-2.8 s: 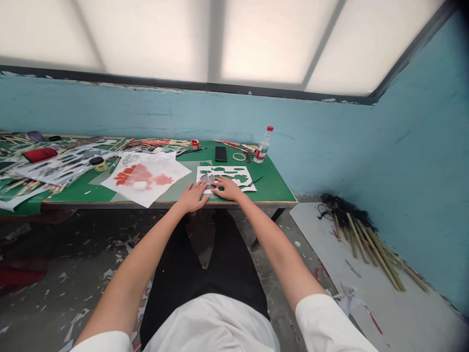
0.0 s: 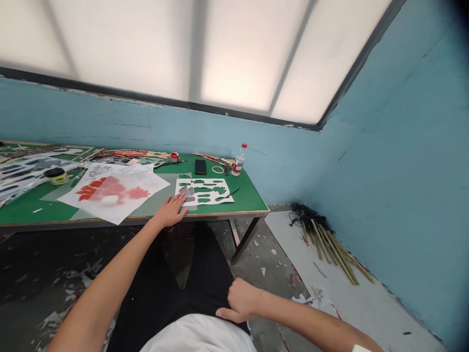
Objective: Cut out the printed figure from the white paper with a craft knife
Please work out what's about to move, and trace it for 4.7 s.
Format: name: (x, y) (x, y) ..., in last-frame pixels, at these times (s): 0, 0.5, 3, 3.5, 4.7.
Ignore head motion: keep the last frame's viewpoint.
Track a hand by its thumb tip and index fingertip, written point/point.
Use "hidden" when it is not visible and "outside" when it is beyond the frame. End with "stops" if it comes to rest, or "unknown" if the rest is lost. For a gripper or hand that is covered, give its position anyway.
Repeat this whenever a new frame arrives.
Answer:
right hand: (218, 315)/(230, 311) (184, 207)/(184, 198) (183, 212)/(183, 202) (183, 211)/(183, 202) (180, 190)/(178, 182)

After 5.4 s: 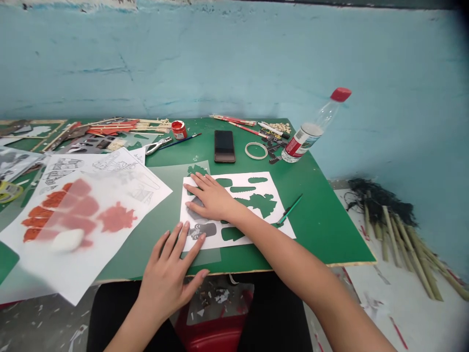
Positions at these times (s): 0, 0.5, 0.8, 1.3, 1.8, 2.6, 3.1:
left hand: (201, 263)/(205, 235) (209, 269)/(206, 236) (208, 269)/(206, 237) (205, 266)/(206, 236) stops

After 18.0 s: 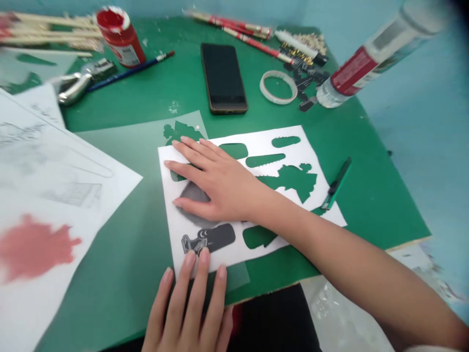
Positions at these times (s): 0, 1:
left hand: (225, 298)/(220, 266) (221, 286)/(217, 250)

